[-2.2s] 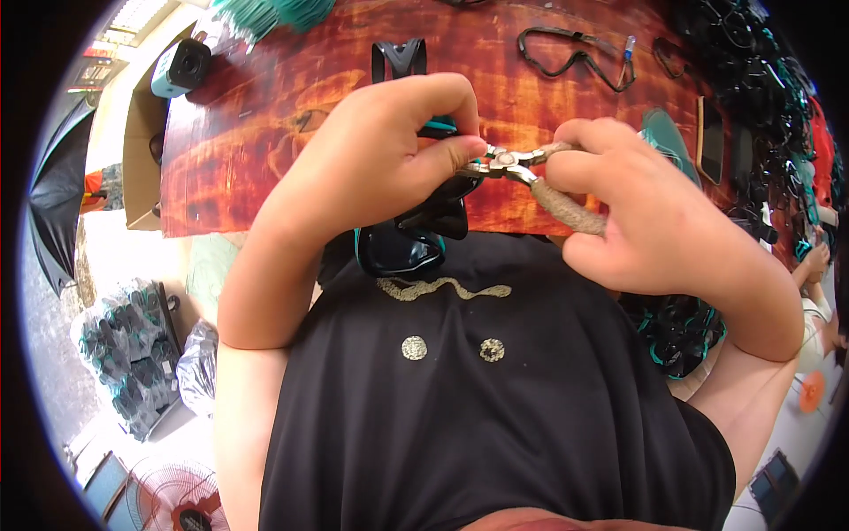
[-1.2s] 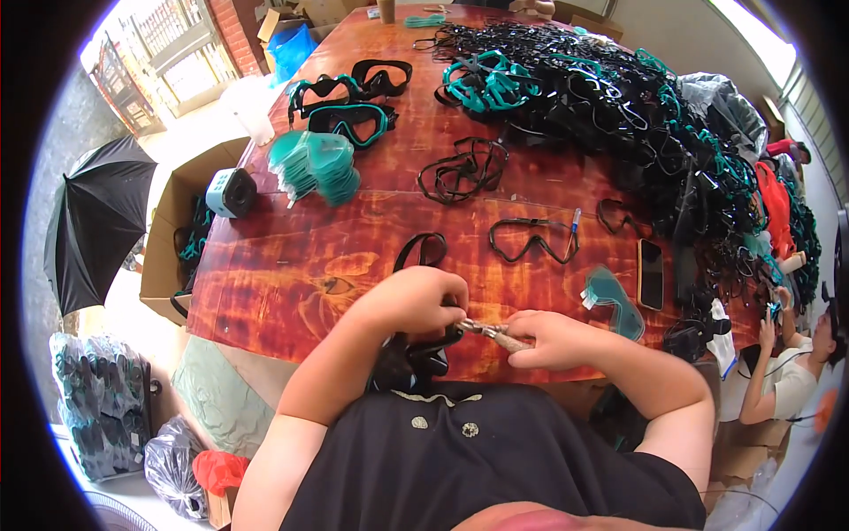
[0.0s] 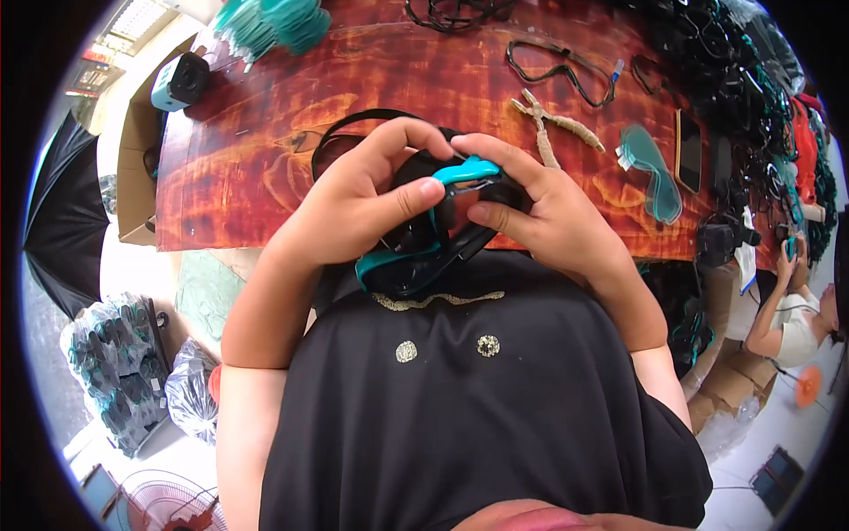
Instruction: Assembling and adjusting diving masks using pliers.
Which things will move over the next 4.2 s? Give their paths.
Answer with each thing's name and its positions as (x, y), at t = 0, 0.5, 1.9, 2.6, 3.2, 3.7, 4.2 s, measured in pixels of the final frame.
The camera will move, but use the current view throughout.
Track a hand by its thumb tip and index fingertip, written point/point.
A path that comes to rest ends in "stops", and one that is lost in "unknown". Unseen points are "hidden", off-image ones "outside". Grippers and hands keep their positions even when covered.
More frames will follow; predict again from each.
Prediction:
black and teal diving mask: (427, 226) (443, 221) (442, 226) (453, 229) (470, 227) (477, 228) (470, 221)
pliers with twine-wrapped handles: (548, 123) (548, 123) (548, 123) (531, 125) (537, 222) (536, 203) (551, 195)
left hand: (443, 191)/(448, 163) (455, 224)/(444, 176) (434, 206)/(439, 186) (455, 210)/(455, 195) (460, 209)/(463, 193) (475, 203)/(472, 189) (461, 192)/(461, 182)
right hand: (471, 219)/(458, 149) (465, 212)/(459, 159) (467, 223)/(474, 208) (543, 181)/(553, 154) (574, 266)/(560, 251) (579, 260)/(566, 236) (586, 237)/(580, 220)

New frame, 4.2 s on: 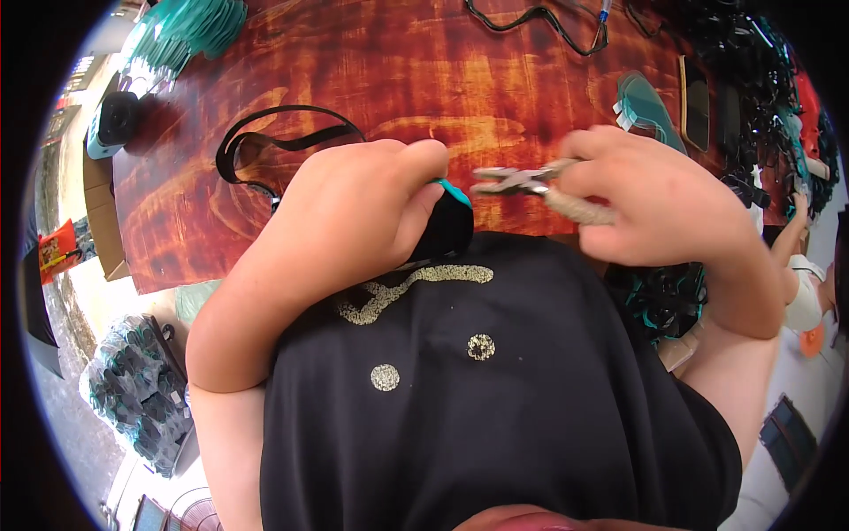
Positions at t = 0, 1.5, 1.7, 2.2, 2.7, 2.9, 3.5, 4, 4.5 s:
black and teal diving mask: (442, 223) (398, 198) (420, 180) (421, 244) (435, 252) (436, 250) (428, 262) (455, 273) (433, 270)
pliers with twine-wrapped handles: (541, 185) (569, 64) (569, 64) (569, 64) (569, 64) (569, 64) (523, 178) (517, 265) (507, 232)
left hand: (427, 188)/(425, 174) (393, 225)/(410, 174) (427, 256)/(404, 194) (395, 255)/(400, 201) (429, 254)/(408, 234) (420, 249)/(402, 233) (408, 250)/(406, 225) (437, 269)/(421, 255) (406, 255)/(393, 241)
right hand: (585, 225)/(577, 202) (453, 219)/(426, 179) (456, 194)/(449, 157) (465, 255)/(452, 217) (456, 252)/(456, 222) (450, 248)/(459, 211) (579, 214)/(546, 184) (599, 310)/(578, 279) (580, 255)/(555, 230)

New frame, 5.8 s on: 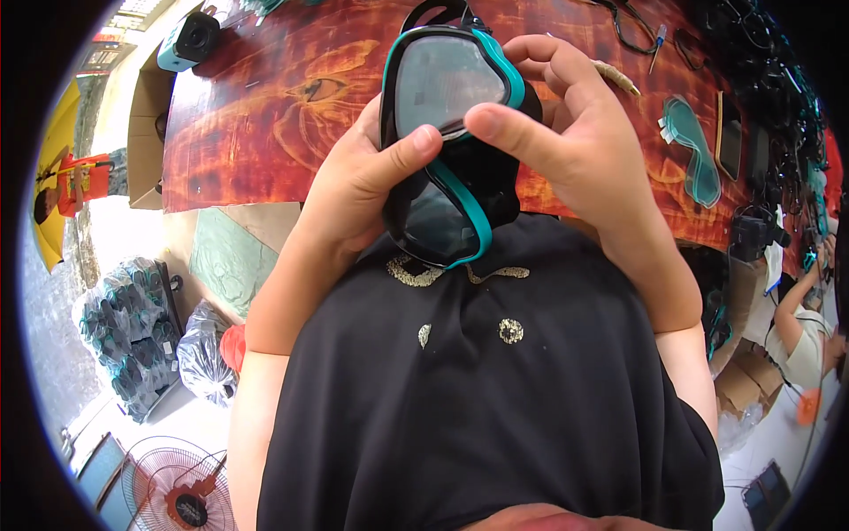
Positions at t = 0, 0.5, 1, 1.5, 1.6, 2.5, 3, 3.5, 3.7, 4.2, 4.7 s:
black and teal diving mask: (448, 146) (451, 190) (451, 176) (431, 154) (433, 149) (431, 163) (441, 169) (446, 166) (446, 170) (448, 164) (442, 170)
pliers with twine-wrapped handles: (608, 73) (608, 73) (608, 73) (608, 73) (608, 73) (585, 88) (514, 180) (508, 167) (513, 168) (531, 188) (525, 223)
left hand: (429, 119)/(449, 95) (431, 188)/(461, 160) (434, 164)/(460, 145) (421, 156)/(454, 116) (419, 152)/(455, 113) (426, 148)/(435, 151) (452, 150)/(457, 156) (461, 154)/(459, 156) (466, 158)/(460, 161) (474, 166)/(466, 158) (461, 171)/(447, 167)
right hand: (477, 116)/(503, 48) (445, 174)/(460, 129) (460, 143)/(468, 109) (505, 183)/(514, 145) (481, 206)/(497, 169) (596, 123)/(601, 122) (540, 222)/(537, 221) (527, 215)/(527, 221) (534, 197)/(527, 201) (562, 249)/(522, 207) (574, 268)/(523, 202)

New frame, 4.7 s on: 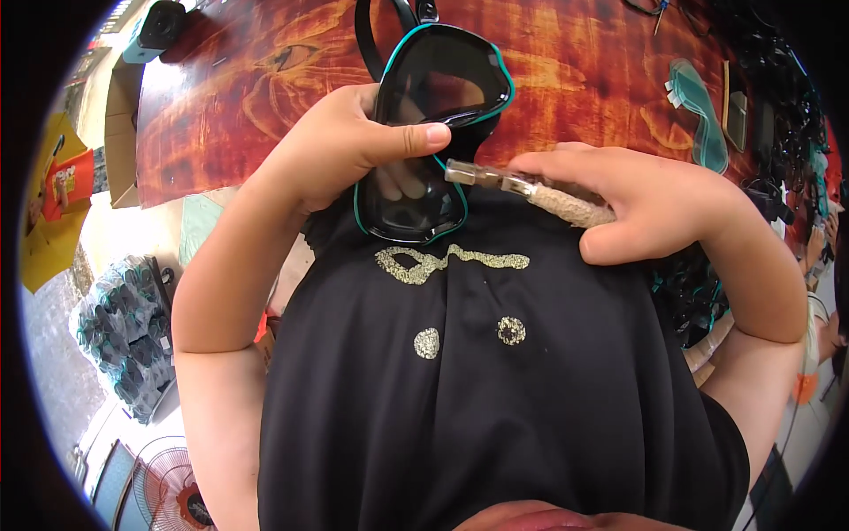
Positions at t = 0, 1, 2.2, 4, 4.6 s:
black and teal diving mask: (427, 133) (433, 136) (426, 118) (406, 130) (408, 123)
pliers with twine-wrapped handles: (528, 190) (499, 167) (516, 168) (439, 140) (456, 133)
left hand: (450, 132)/(433, 129) (458, 142)/(437, 143) (453, 130)/(422, 103) (366, 64)/(429, 92) (381, 87)/(412, 107)
right hand: (583, 239)/(521, 166) (554, 190)/(508, 154) (584, 203)/(521, 151) (491, 192)/(472, 185) (516, 186)/(487, 174)

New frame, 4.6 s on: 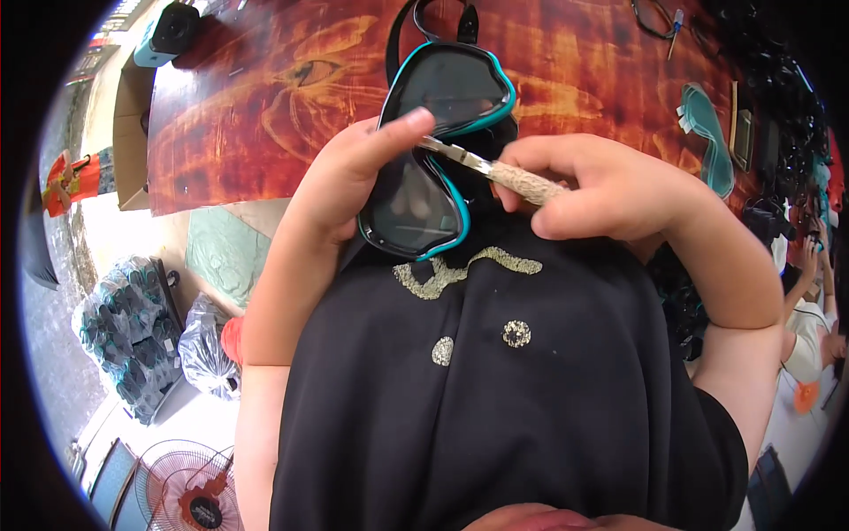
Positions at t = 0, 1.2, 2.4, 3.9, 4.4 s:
black and teal diving mask: (435, 149) (446, 112) (438, 37) (438, 24) outside
pliers with twine-wrapped handles: (491, 170) (514, 57) (492, 112) (540, 104) (643, 54)
left hand: (411, 112)/(438, 130) (392, 161)/(445, 80) (442, 87)/(447, 25) (456, 83)/(413, 7) (424, 23)/(389, 0)
right hand: (542, 220)/(513, 204) (492, 159)/(495, 70) (496, 109)/(502, 140) (569, 141)/(520, 104) (516, 148)/(547, 20)

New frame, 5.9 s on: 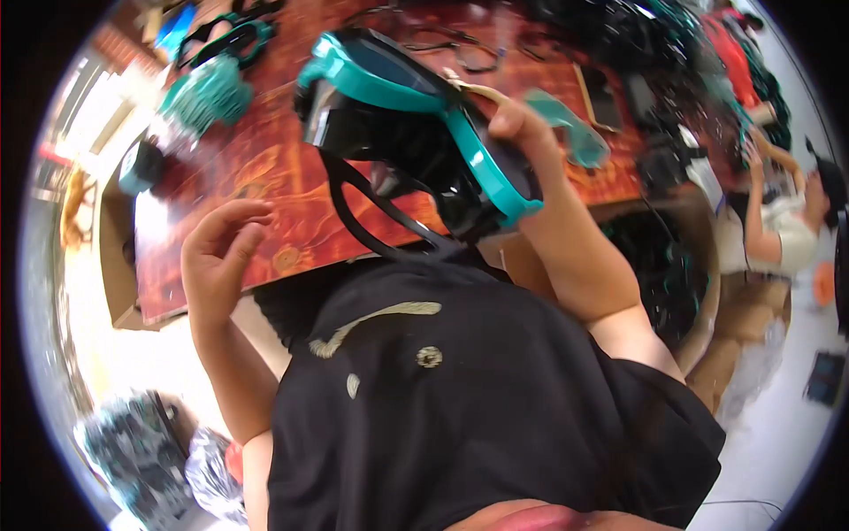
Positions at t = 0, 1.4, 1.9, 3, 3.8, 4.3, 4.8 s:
black and teal diving mask: (236, 46) (236, 46) (236, 46) (318, 33) (375, 169) stops
teal-tinted mask lens: (570, 126) (570, 126) (570, 126) (570, 126) (551, 120) (556, 126) (554, 117)
left hand: (245, 226)/(249, 206) (264, 163)/(259, 153) (306, 81)/(298, 62) (364, 63)/outside (309, 188)/(303, 158) (312, 185)/(309, 155) (304, 186)/(304, 156)
right hand: (498, 117)/(469, 119) (548, 175)/(533, 156) (484, 234)/(451, 220) (480, 243)/(455, 217) (548, 127)/(562, 116) (557, 129)/(569, 117) (553, 123)/(567, 107)

